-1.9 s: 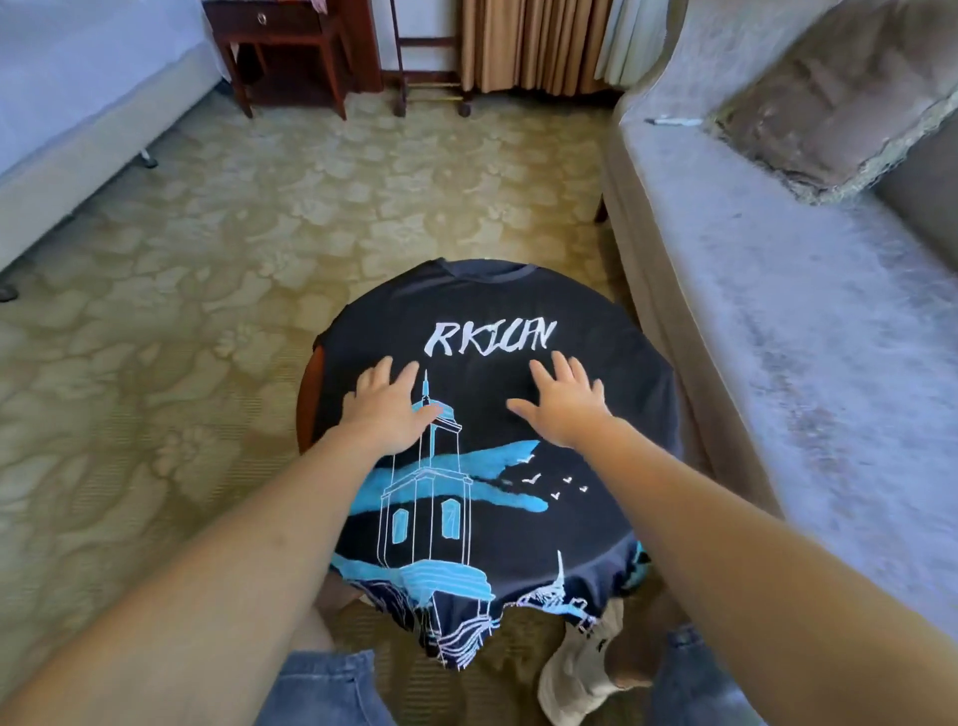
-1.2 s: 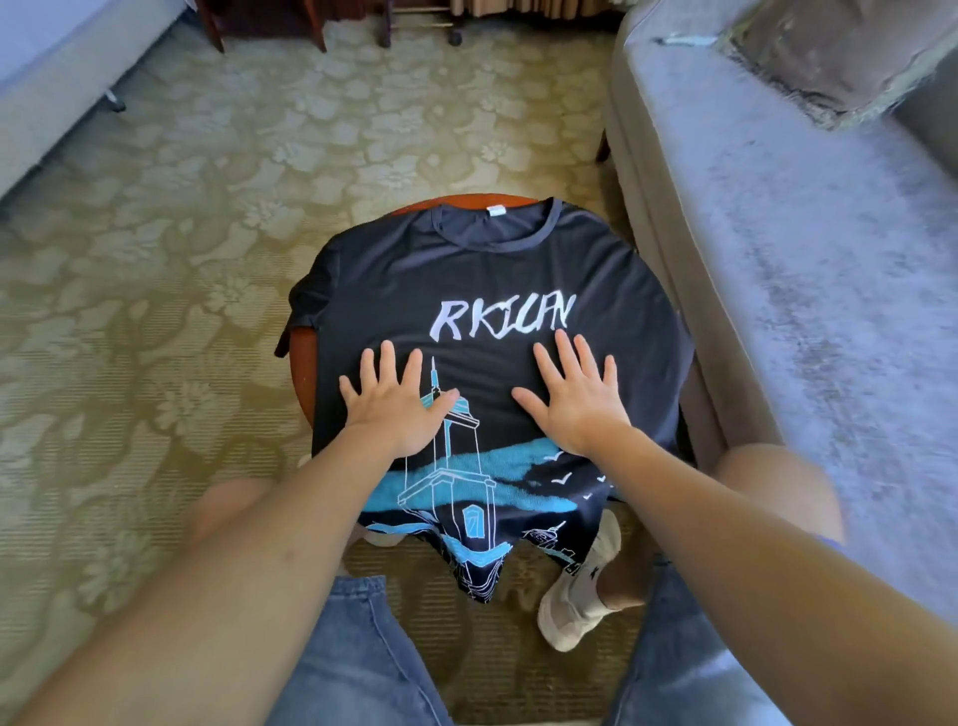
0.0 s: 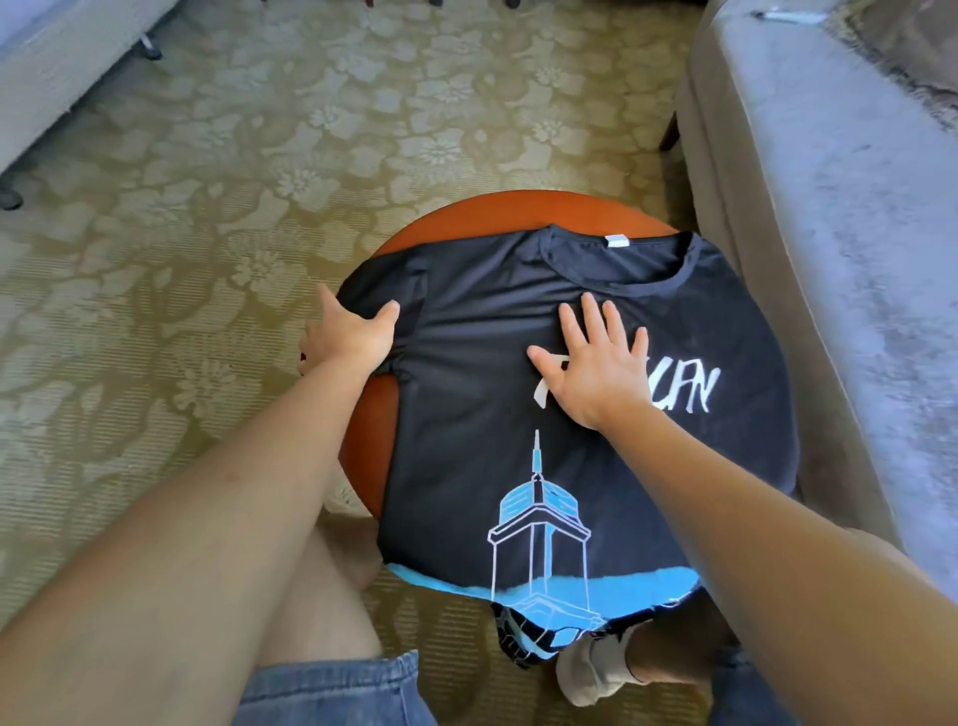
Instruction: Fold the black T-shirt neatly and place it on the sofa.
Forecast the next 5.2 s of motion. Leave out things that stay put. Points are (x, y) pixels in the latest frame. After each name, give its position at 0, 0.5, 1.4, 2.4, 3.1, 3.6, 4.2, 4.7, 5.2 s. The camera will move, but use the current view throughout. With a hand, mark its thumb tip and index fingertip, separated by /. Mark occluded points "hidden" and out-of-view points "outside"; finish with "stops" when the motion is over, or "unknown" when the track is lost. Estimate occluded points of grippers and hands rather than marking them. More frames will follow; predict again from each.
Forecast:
black printed T-shirt: (569, 427) (579, 435) (584, 442) (540, 436) (527, 432) (533, 426) (536, 414) (524, 430) (523, 427)
left hand: (392, 301)/(314, 287) (335, 318)/(273, 317) (318, 304)/(255, 277) (426, 210)/(331, 116) (442, 331)/(397, 283) (660, 357)/(628, 305) (646, 350)/(623, 304) (480, 337)/(438, 300) (483, 341)/(442, 304)
right hand: (536, 346)/(568, 303) (548, 347)/(580, 304) (549, 347)/(581, 303) (490, 341)/(532, 289) (504, 351)/(539, 308) (807, 373)/(835, 371) (777, 314)/(812, 288) (650, 378)/(672, 394) (614, 385)/(628, 388)

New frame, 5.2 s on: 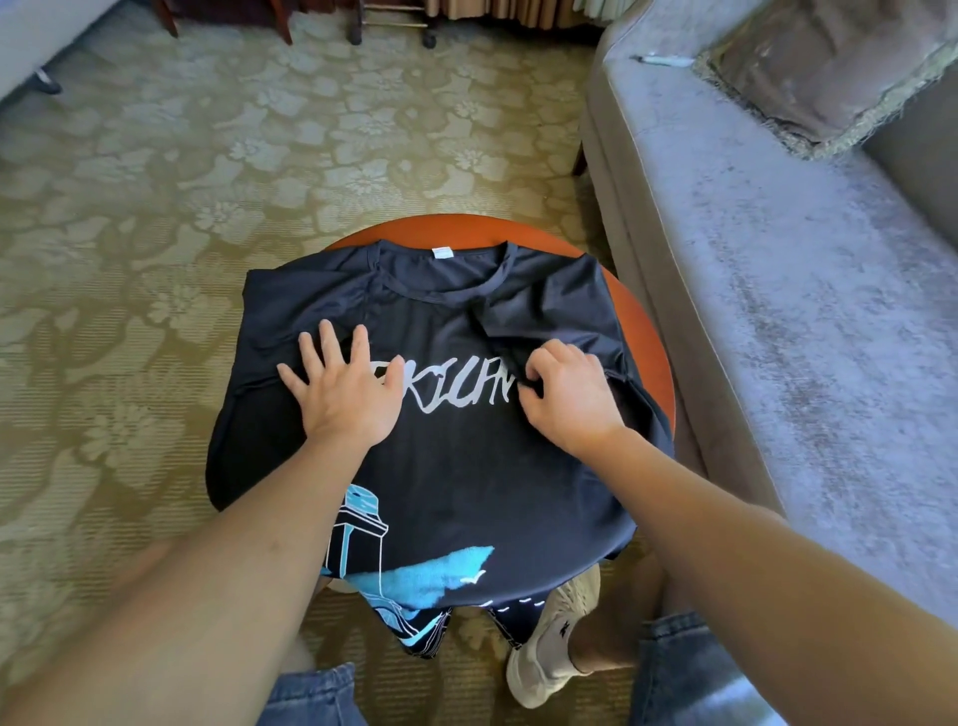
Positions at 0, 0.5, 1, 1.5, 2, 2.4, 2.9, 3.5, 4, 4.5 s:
black printed T-shirt: (442, 434) (445, 437) (445, 429) (458, 417) (460, 428) (467, 453) (460, 367) (459, 371) (470, 396) (503, 454)
left hand: (397, 356)/(357, 325) (490, 314)/(480, 295) (385, 324)/(343, 293) (409, 291)/(369, 262) (309, 410)/(233, 383) (239, 472)/(215, 407) (299, 339)/(236, 288) (237, 419)/(200, 380) (298, 381)/(308, 365) (280, 458)/(287, 373)
right hand: (521, 387)/(533, 388) (527, 380)/(538, 393) (506, 349)/(534, 316) (517, 300)/(545, 272) (625, 388)/(676, 368) (695, 469)/(708, 417) (623, 332)/(647, 294) (633, 399)/(650, 407) (662, 385)/(653, 380) (736, 415)/(706, 412)

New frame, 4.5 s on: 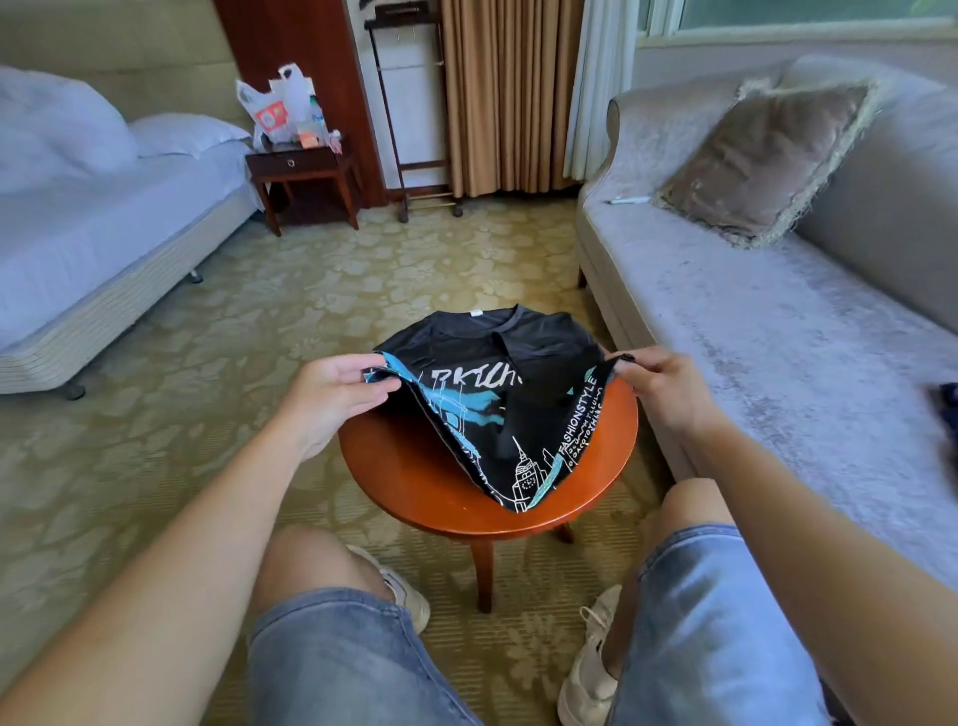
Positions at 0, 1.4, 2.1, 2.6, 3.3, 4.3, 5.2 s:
black printed T-shirt: (494, 397) (496, 416) (487, 438) (499, 433) (502, 434) (517, 431) (506, 433)
left hand: (384, 398)/(386, 363) (309, 305)/(315, 309) (397, 364)/(365, 352) (385, 381)/(352, 361) (377, 401)/(367, 357) (575, 338)/(553, 310) (487, 405)/(473, 366)
right hand: (620, 367)/(604, 368) (653, 283)/(644, 294) (510, 354)/(528, 336) (517, 372)/(537, 355) (502, 394)/(517, 367) (606, 360)/(581, 376) (535, 386)/(544, 383)

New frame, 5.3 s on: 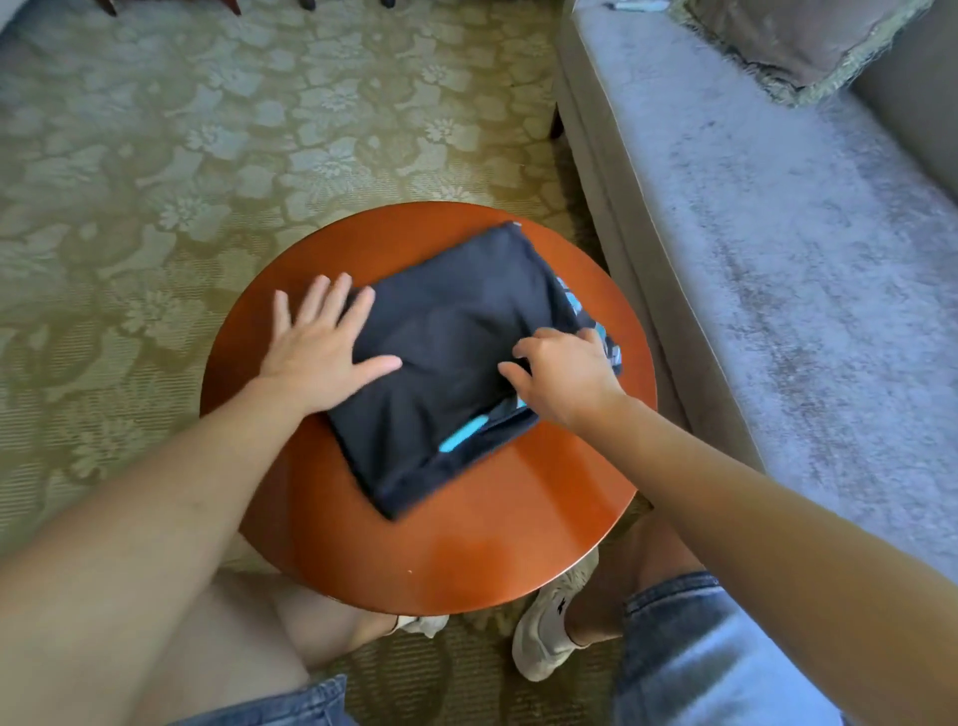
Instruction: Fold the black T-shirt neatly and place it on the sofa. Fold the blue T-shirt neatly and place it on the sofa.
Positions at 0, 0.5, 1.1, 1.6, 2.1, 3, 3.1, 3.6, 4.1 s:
black printed T-shirt: (457, 364) (424, 370) (423, 395) (631, 359) outside outside stops
left hand: (397, 351)/(361, 281) (331, 343)/(262, 317) (319, 398)/(310, 329) (593, 347)/(592, 262) outside outside outside (918, 405)/(905, 365) (889, 407)/(882, 371)
right hand: (505, 356)/(519, 354) (513, 355)/(566, 329) (547, 379)/(550, 327) outside unknown

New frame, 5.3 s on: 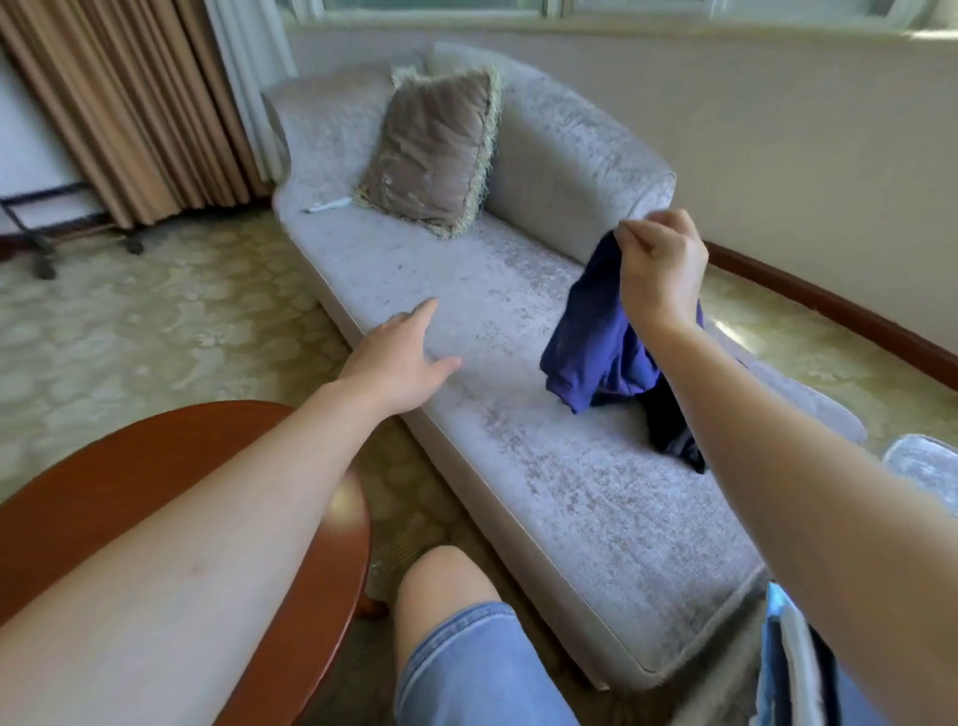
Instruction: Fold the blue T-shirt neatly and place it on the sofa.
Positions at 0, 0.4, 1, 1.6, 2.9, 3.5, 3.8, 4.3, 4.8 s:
blue printed T-shirt: (602, 329) (254, 285) outside (130, 641) (80, 615) outside hidden outside (155, 569)
left hand: (460, 352)/(432, 289) (270, 364)/(135, 183) outside (10, 697)/(50, 654) outside unknown
right hand: (624, 234)/(613, 241) outside outside outside/(97, 724) (101, 407)/(99, 417) outside unknown

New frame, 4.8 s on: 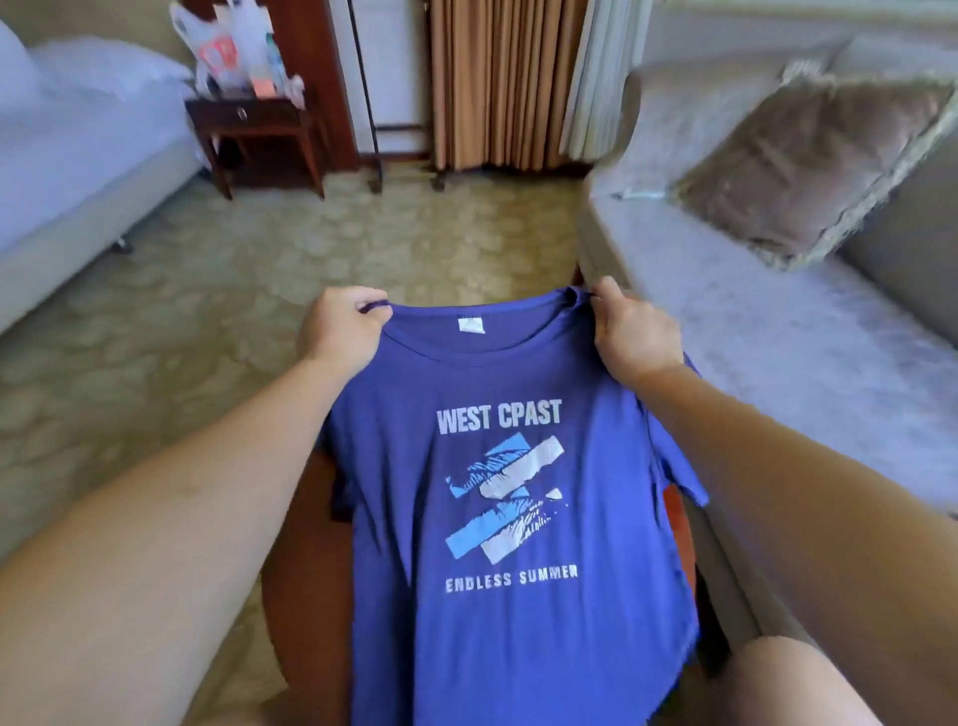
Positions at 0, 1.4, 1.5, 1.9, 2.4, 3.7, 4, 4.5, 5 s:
blue printed T-shirt: (512, 516) (526, 555) (528, 556) (530, 558) (531, 558) (524, 561) (505, 558) (466, 554) (477, 557)
left hand: (385, 312)/(386, 300) (360, 432)/(345, 408) (349, 434)/(327, 415) (309, 421)/(312, 422) (425, 459)/(403, 433) (321, 453)/(291, 436) (308, 453)/(253, 435) (274, 442)/(227, 390) (359, 396)/(347, 373)
right hand: (604, 296)/(607, 296) (509, 448)/(534, 412) (509, 447)/(533, 411) (509, 448)/(533, 412) (509, 444)/(536, 410) (443, 461)/(472, 422) (422, 456)/(453, 418) (387, 455)/(421, 411) (465, 484)/(491, 437)

